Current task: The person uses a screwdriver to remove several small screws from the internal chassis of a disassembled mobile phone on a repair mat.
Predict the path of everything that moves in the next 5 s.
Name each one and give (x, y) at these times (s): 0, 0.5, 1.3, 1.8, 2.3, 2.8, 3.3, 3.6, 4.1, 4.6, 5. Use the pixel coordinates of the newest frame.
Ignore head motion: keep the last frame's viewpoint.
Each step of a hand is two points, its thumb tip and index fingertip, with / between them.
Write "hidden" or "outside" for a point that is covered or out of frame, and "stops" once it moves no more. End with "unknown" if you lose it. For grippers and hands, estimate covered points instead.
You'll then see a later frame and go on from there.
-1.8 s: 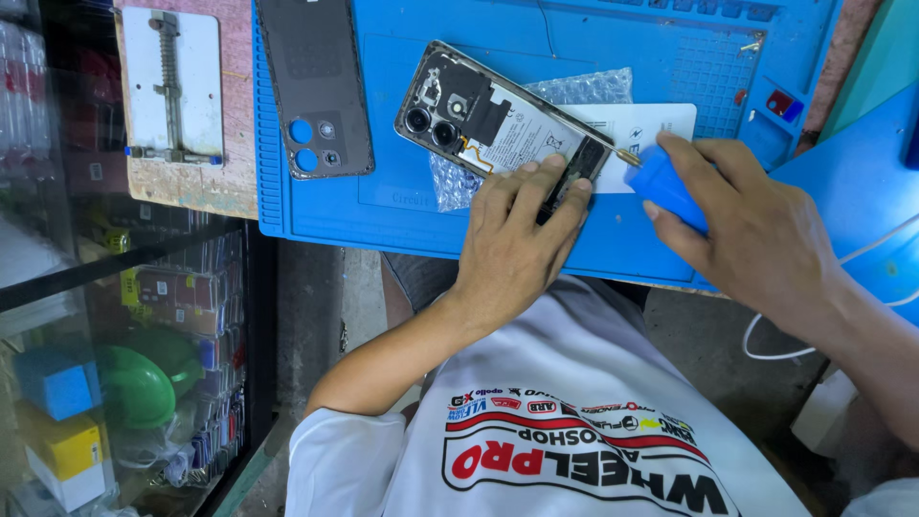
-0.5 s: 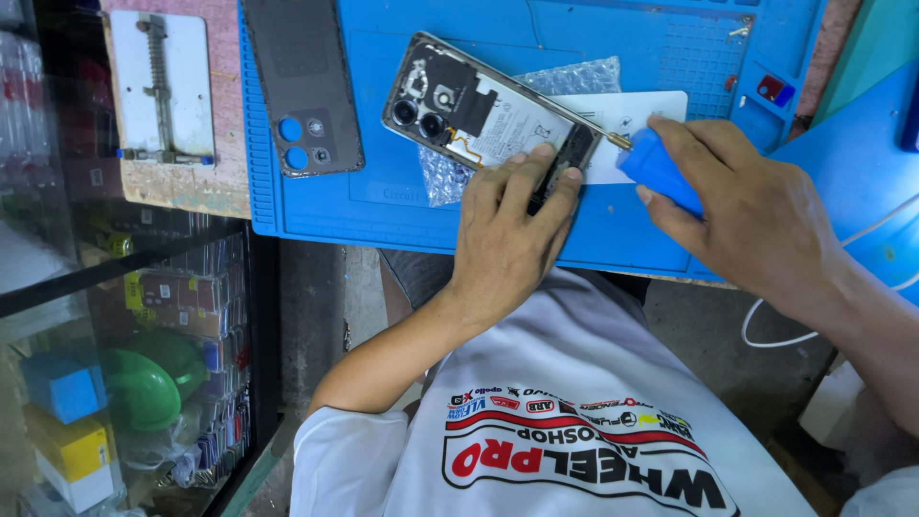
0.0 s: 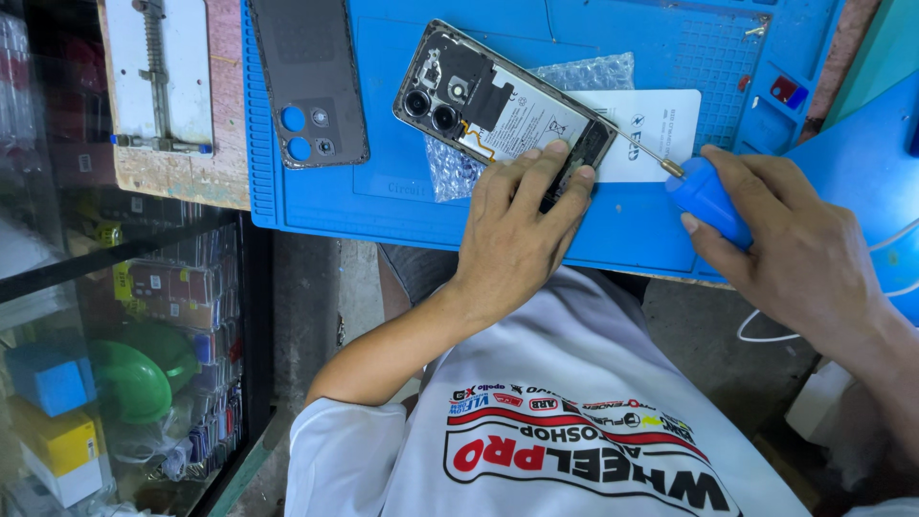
opened smartphone: (505, 111) (507, 120) (513, 127) (513, 127) (513, 127) (511, 129) (514, 121) (515, 122) (513, 131) (532, 186) (537, 177)
blue electric screwdriver tool: (708, 200) (666, 161) (630, 316) (667, 302) (756, 286) (674, 185) (685, 182) (704, 193) (723, 206) (736, 199) (751, 222)
white ESD card: (622, 135) (622, 135) (622, 135) (622, 135) (622, 135) (622, 135) (622, 135) (622, 135) (622, 135) (605, 134) (606, 161)
left hand: (578, 207)/(586, 170) (581, 211)/(590, 172) (513, 264)/(514, 256) (106, 315)/(158, 290) (177, 297)/(117, 274) (558, 218)/(547, 141) (561, 215)/(548, 140) (560, 215)/(546, 140) (560, 212)/(543, 144) (564, 240)/(556, 177) (562, 222)/(550, 139)
right hand: (694, 225)/(715, 154) (648, 185)/(666, 113) (623, 346)/(627, 276) (652, 327)/(674, 272) (726, 296)/(771, 239) (661, 208)/(672, 137) (675, 207)/(690, 138) (692, 220)/(710, 148) (704, 233)/(727, 159) (720, 224)/(756, 154) (727, 246)/(739, 197)

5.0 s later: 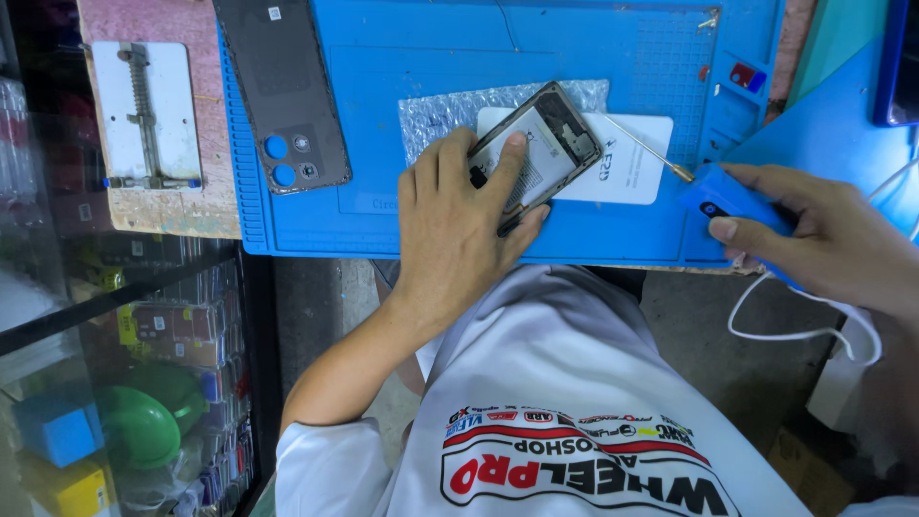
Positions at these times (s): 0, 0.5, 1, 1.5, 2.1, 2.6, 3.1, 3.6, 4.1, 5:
opened smartphone: (510, 175) (503, 176) (513, 171) (516, 171) (516, 170) (515, 169) (511, 170) (475, 160) (465, 154) (469, 163)
blue electric screwdriver tool: (729, 204) (857, 168) (694, 208) (695, 208) (697, 207) (681, 198) (660, 169) (676, 165) (654, 160) (679, 166)
left hand: (539, 218)/(518, 138) (537, 216)/(510, 138) (549, 218)/(507, 135) (547, 220)/(510, 139) (549, 220)/(510, 140) (549, 222)/(510, 139) (543, 223)/(510, 138) (484, 218)/(496, 136) (469, 216)/(500, 137) (475, 218)/(507, 139)
right hand: (708, 229)/(716, 181) (817, 191)/(861, 134) (677, 233)/(699, 163) (679, 230)/(700, 162) (681, 231)/(703, 161) (668, 219)/(690, 151) (650, 196)/(664, 121) (670, 195)/(673, 117) (655, 197)/(651, 119) (673, 195)/(671, 122)

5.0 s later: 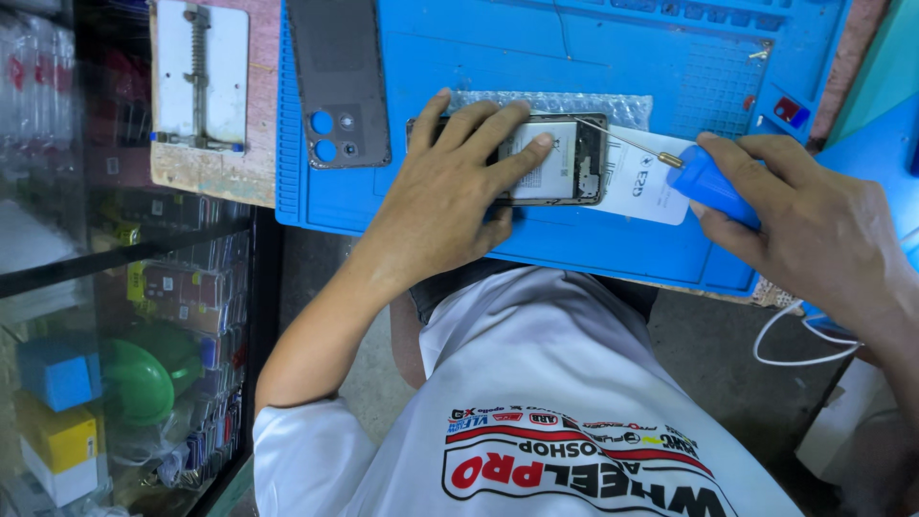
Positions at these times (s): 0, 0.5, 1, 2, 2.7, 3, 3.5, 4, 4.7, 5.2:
opened smartphone: (507, 159) (504, 152) (504, 152) (504, 152) (492, 151) (497, 148) stops
blue electric screwdriver tool: (711, 184) (716, 203) (728, 216) (665, 285) (653, 179) (646, 173) (640, 170) (675, 181) (695, 184) (707, 185)
right hand: (701, 212)/(709, 141) (699, 228)/(727, 161) (709, 236)/(737, 169) (685, 309)/(669, 260) (649, 204)/(652, 134) (647, 201)/(643, 134) (640, 200)/(637, 128) (668, 206)/(674, 135) (684, 208)/(700, 137) (695, 207)/(715, 137)

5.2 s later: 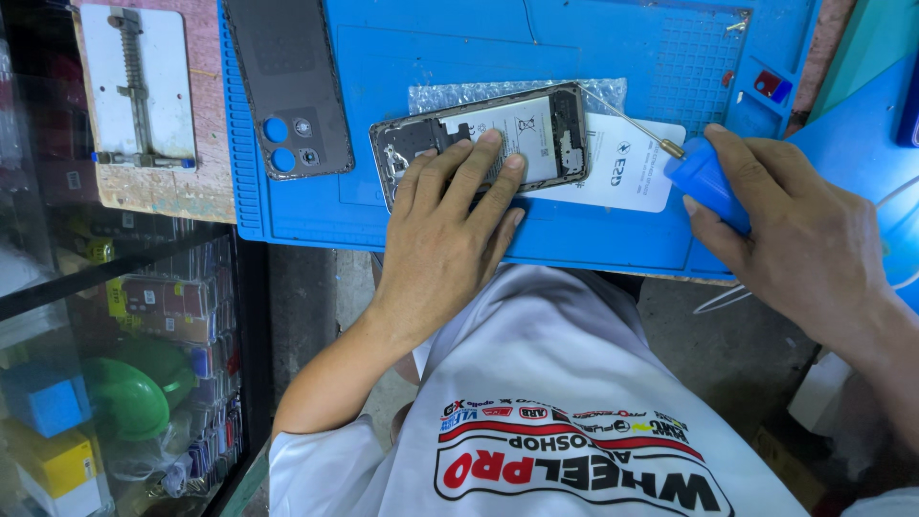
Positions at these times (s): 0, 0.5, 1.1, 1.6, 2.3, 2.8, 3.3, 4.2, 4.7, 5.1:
opened smartphone: (480, 146) (484, 149) (486, 149) (520, 159) (537, 173) (537, 161) (537, 161) (537, 163) (537, 176) (532, 174)
blue electric screwdriver tool: (707, 182) (693, 178) (697, 174) (688, 174) (727, 199) (733, 237) (680, 297) (676, 170) (692, 185) (705, 202)
left hand: (517, 214)/(517, 157) (525, 214)/(522, 158) (527, 215)/(523, 162) (541, 226)/(552, 164) (543, 96)/(529, 83) (581, 117)/(563, 109) (543, 294)/(525, 293) (563, 273)/(534, 178) stops
right hand: (694, 206)/(715, 132) (680, 202)/(698, 126) (683, 201)/(707, 123) (675, 200)/(702, 121) (700, 213)/(758, 143) (699, 252)/(744, 188) (685, 328)/(669, 261) (664, 196)/(686, 119) (678, 213)/(696, 139) (688, 226)/(718, 151)

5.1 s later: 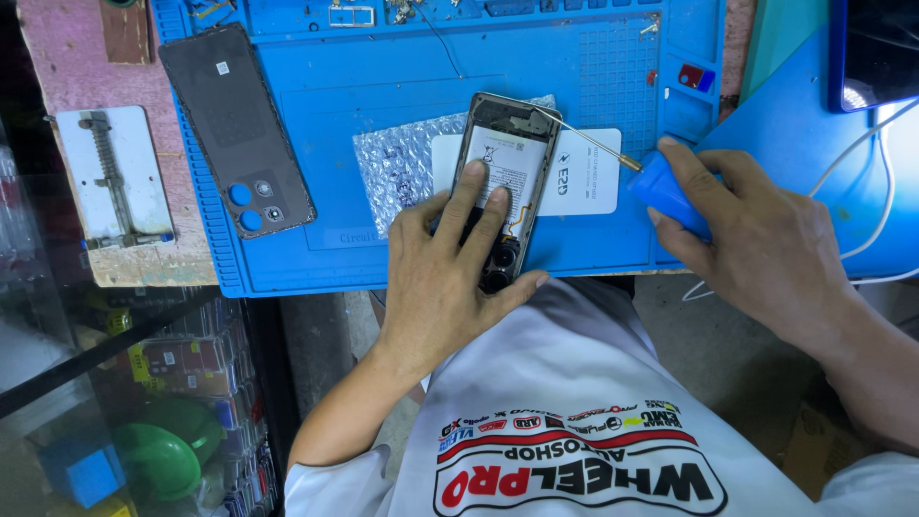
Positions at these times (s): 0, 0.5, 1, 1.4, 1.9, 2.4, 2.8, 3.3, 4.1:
opened smartphone: (501, 192) (532, 198) (538, 193) (545, 188) (553, 184) (564, 172) stops
blue electric screwdriver tool: (668, 195) (636, 184) (623, 196) (625, 205) (642, 214) (674, 218) (642, 216) (607, 211) (626, 214)
left hand: (540, 284)/(496, 197) (519, 275)/(529, 203) (544, 261)/(544, 200) (555, 252)/(546, 194) (560, 248)/(551, 193) (556, 230)/(555, 183) (552, 231)/(548, 186) (546, 232)/(529, 196) (545, 232)/(529, 199)
right hand: (656, 221)/(670, 145) (632, 215)/(635, 138) (616, 226)/(622, 153) (620, 238)/(628, 161) (635, 246)/(647, 169) (668, 246)/(678, 174) (634, 246)/(640, 172) (604, 243)/(606, 167) (621, 243)/(625, 169)

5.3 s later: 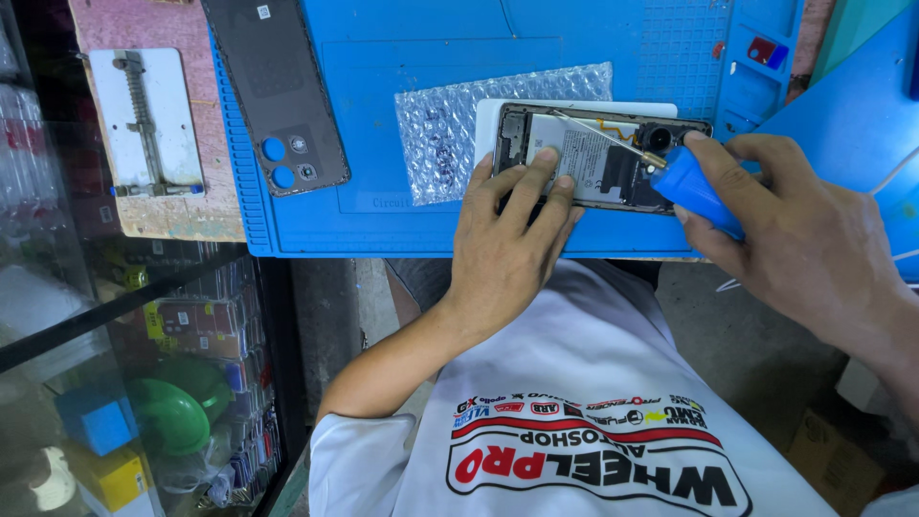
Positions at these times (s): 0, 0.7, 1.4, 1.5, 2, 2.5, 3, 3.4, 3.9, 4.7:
opened smartphone: (603, 158) (589, 167) (592, 168) (593, 167) (590, 167) (588, 163) (578, 159) (555, 145) stops
blue electric screwdriver tool: (695, 188) (684, 154) (684, 156) (682, 150) (670, 156) (666, 157) (722, 167) (712, 268) (712, 257) (713, 253)
left hand: (576, 216)/(566, 182) (572, 224)/(562, 187) (572, 224)/(562, 187) (571, 224)/(562, 187) (572, 224)/(561, 187) (567, 220)/(557, 185) (560, 213)/(549, 171) (549, 284)/(536, 263) (565, 267)/(557, 262) (551, 300)/(533, 295)
right hand: (687, 221)/(696, 142) (679, 192)/(681, 112) (680, 195)/(675, 112) (678, 192)/(674, 109) (672, 201)/(662, 117) (670, 202)/(657, 121) (704, 201)/(728, 118) (715, 299)/(694, 230) (708, 292)/(702, 224) (715, 279)/(710, 226)

